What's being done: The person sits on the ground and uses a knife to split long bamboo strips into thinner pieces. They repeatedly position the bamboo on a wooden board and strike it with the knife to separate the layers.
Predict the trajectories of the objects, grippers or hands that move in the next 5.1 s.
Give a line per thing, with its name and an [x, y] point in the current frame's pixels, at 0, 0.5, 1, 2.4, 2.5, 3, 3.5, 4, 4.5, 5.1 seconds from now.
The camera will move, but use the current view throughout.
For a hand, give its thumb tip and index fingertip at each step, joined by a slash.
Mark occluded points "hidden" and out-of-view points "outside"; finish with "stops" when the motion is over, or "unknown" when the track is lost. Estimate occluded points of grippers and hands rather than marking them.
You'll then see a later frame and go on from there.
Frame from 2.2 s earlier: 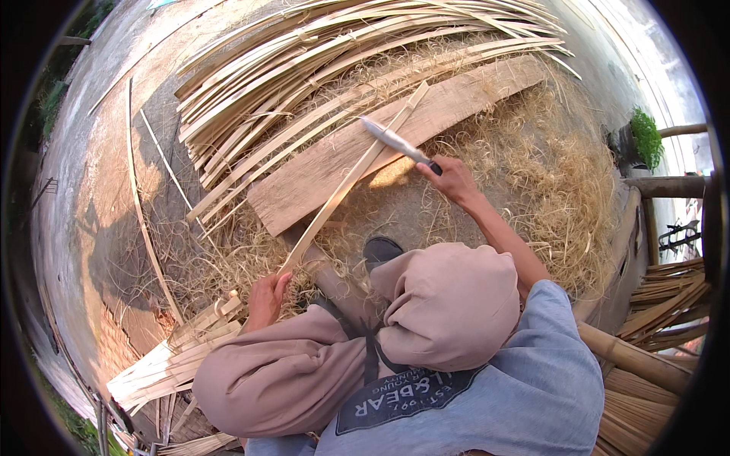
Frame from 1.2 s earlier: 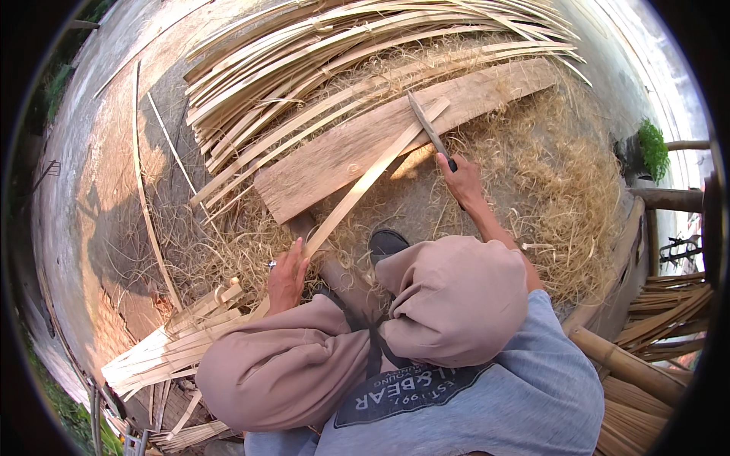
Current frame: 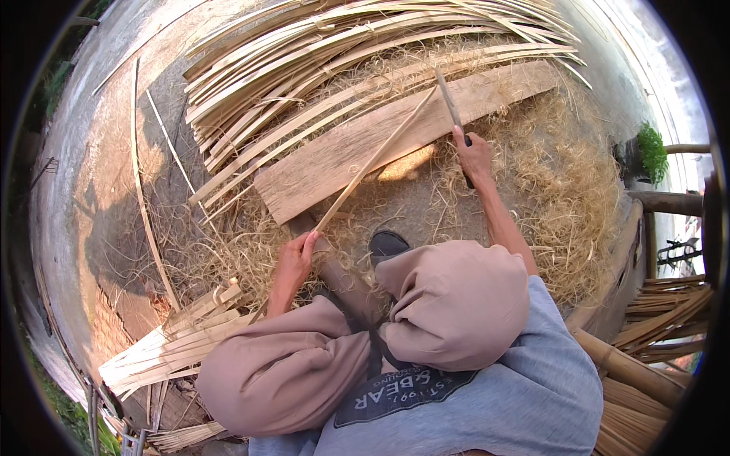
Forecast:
knife with black handle: [455, 121] [475, 118] [347, 225] [470, 122] [467, 121] [417, 174] [421, 155] [434, 131] [477, 124] [337, 115]
flat bamboo strip: [333, 211] [339, 204] [332, 208] [333, 213] [331, 215] [332, 228] [334, 217] [333, 221] [327, 224] [271, 250]
left hand: [313, 233]/[318, 234] [311, 237]/[316, 244] [316, 240]/[309, 249] [308, 250]/[302, 255] [308, 252]/[301, 257] [309, 259]/[301, 265] [313, 259]/[303, 266] [315, 259]/[304, 265] [310, 249]/[305, 261] [271, 237]/[271, 270]
right hand: [447, 136]/[459, 156] [467, 124]/[472, 143] [384, 223]/[402, 223] [458, 145]/[470, 166] [455, 149]/[469, 169] [450, 174]/[468, 186] [435, 179]/[452, 188] [441, 155]/[458, 169] [472, 135]/[476, 157] [362, 154]/[373, 141]

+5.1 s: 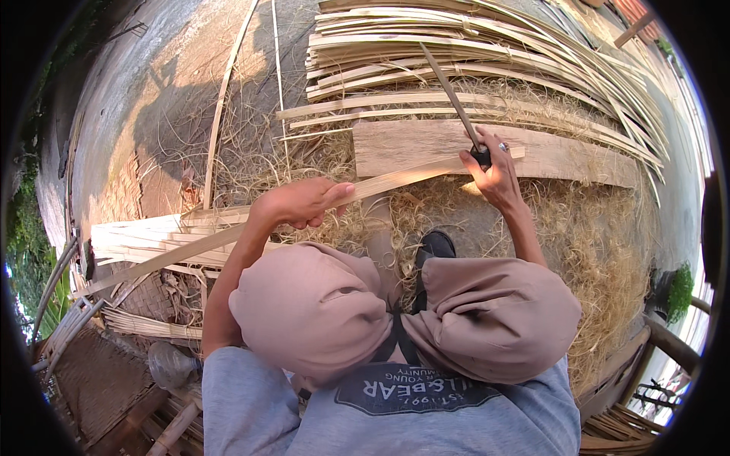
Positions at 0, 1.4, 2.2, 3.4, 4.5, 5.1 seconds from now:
knife with black handle: [459, 111] [470, 180] [568, 188] [405, 209] [417, 209] [467, 183]
flat bamboo strip: [342, 195] [399, 185] [397, 186] [407, 184] [409, 186] [400, 197]
left hand: [352, 183]/[331, 214] [389, 187]/[367, 200] [344, 209]/[325, 224] [369, 208]/[368, 193] [366, 210]/[360, 210] [361, 217]/[364, 210]
right hand: [464, 155]/[477, 150] [463, 216]/[474, 228] [549, 189]/[541, 214] [438, 225]/[453, 231] [451, 221]/[467, 232] [482, 210]/[489, 225]

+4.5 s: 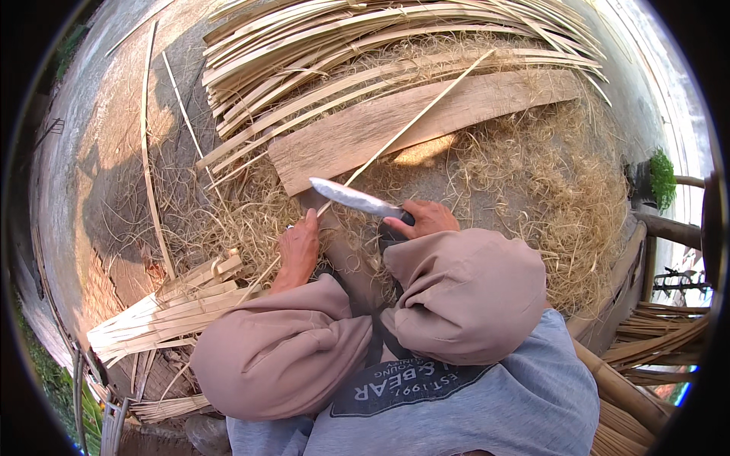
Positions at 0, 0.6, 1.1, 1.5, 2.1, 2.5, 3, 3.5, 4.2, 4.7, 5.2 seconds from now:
knife with black handle: [363, 202] [404, 157] [362, 208] [371, 176] [444, 148] [415, 174] [409, 177] [413, 172] [371, 206] [437, 137] [483, 145]
flat bamboo strip: [348, 182] [343, 196] [352, 187] [339, 197] [332, 198] [332, 199] [330, 201] [326, 203] [349, 184] [339, 191] [248, 217]
left hand: [315, 222]/[309, 224] [313, 230]/[313, 223] [315, 231]/[313, 224] [313, 232]/[311, 228] [307, 230]/[306, 224] [306, 230]/[306, 223] [307, 231]/[307, 224] [317, 229]/[301, 207] [330, 216]/[322, 200] [323, 220]/[315, 206] [191, 280]/[179, 256]
right hand: [400, 202]/[421, 205] [428, 179]/[442, 190] [392, 217]/[410, 217] [397, 190]/[413, 197] [456, 163]/[454, 167] [419, 202]/[415, 222] [412, 208]/[410, 228] [422, 200]/[418, 217] [405, 219]/[421, 212] [454, 164]/[465, 174] [388, 156]/[392, 103]

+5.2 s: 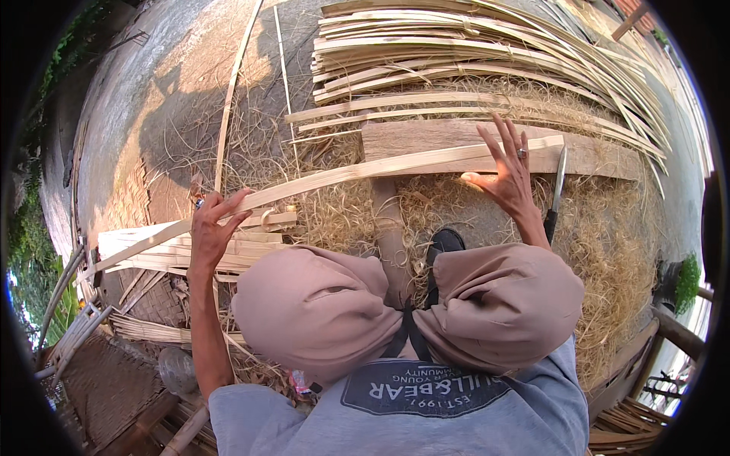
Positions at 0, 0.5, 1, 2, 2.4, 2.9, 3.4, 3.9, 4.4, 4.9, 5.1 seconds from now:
flat bamboo strip: [331, 178] [333, 189] [323, 205] [217, 250] [221, 248] [223, 254] [220, 248] hidden hidden hidden hidden
long flat bamboo strip: [445, 98] [445, 98] [445, 98] [445, 98] [445, 98] [445, 98] [445, 98] [445, 98] [491, 40] [528, 162] [528, 173]
left hand: [247, 215]/[245, 188] [297, 206]/[308, 208] [295, 208]/[321, 213] [331, 253]/[342, 248] [261, 238]/[268, 236] [315, 263]/[326, 255] [237, 225]/[226, 229] [339, 109]/[335, 104] [355, 66]/[337, 64] [376, 176]/[361, 183] [383, 195]/[360, 210]
right hand: [469, 173]/[489, 129] [419, 185]/[430, 169] [408, 204]/[418, 187] [395, 242]/[398, 237] [409, 245]/[415, 241] [399, 241]/[402, 247] [522, 189]/[523, 187] [540, 222]/[549, 221] [540, 219]/[549, 222] [544, 225]/[554, 223] [541, 211]/[552, 210]

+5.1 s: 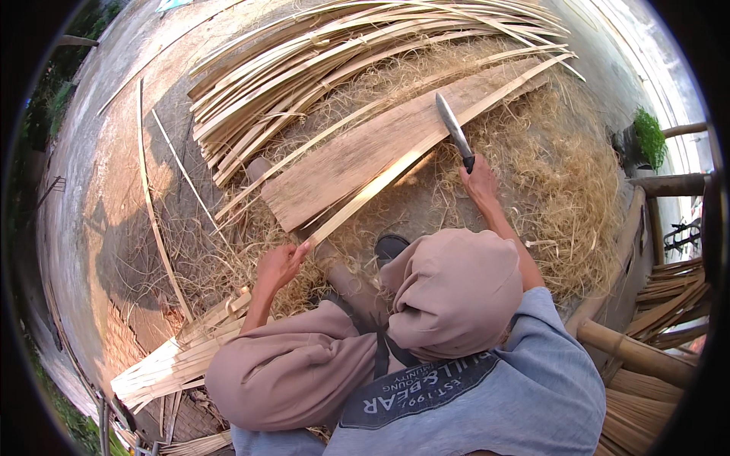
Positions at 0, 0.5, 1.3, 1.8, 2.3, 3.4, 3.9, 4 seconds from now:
knife with black handle: [456, 135] [482, 163] [396, 189] [396, 148] [376, 174] [480, 83] [467, 103] [469, 98]
long flat bamboo strip: [428, 142] [399, 106] [391, 117] [397, 114] [383, 138] [396, 164] [406, 171] [402, 170]
left hand: [307, 243]/[297, 264] [309, 225]/[300, 242] [311, 243]/[304, 250] [315, 242]/[307, 249] [291, 281]/[288, 285] [279, 321]/[275, 323] [257, 337]/[253, 340] [257, 337]/[254, 340]
right hand: [461, 168]/[472, 160] [468, 167]/[469, 170] [427, 210]/[444, 206] [409, 177]/[427, 179] [415, 169]/[433, 167] [475, 99]/[491, 111] [483, 110]/[498, 119] [482, 115]/[497, 124]

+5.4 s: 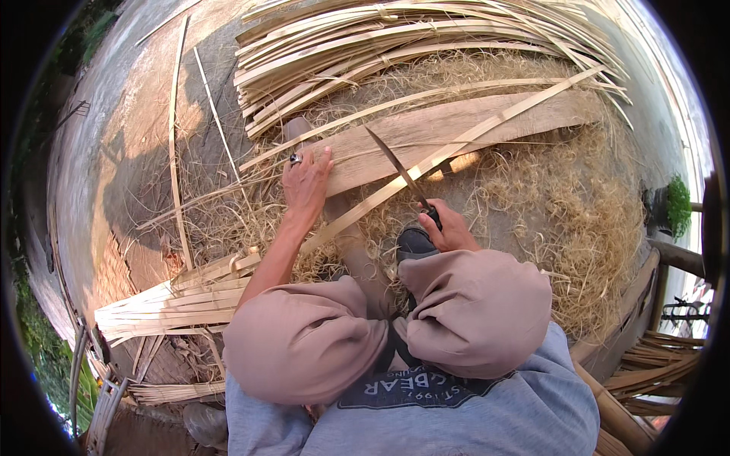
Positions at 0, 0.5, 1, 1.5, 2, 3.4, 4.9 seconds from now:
knife with black handle: [406, 177] [467, 147] [494, 153] [430, 140] [582, 172] [446, 161] [438, 154]
long flat bamboo strip: [424, 166] [424, 166] [454, 148] [465, 140] [433, 157] [434, 156] [424, 154]
thin bamboo sliver: [325, 163] [296, 151] [411, 169] [414, 176] [526, 211] hidden hidden
left hand: [329, 165]/[327, 148] [366, 195]/[358, 186] [367, 225]/[361, 201] [357, 218]/[351, 193] [327, 247]/[312, 222] [288, 257]/[282, 279] [298, 250]/[283, 253]
right hand: [418, 219]/[425, 210] [447, 171]/[456, 160] [473, 172]/[478, 172] [404, 172]/[421, 178] [555, 179]/[556, 184] [466, 183]/[477, 192] [447, 181]/[457, 197]

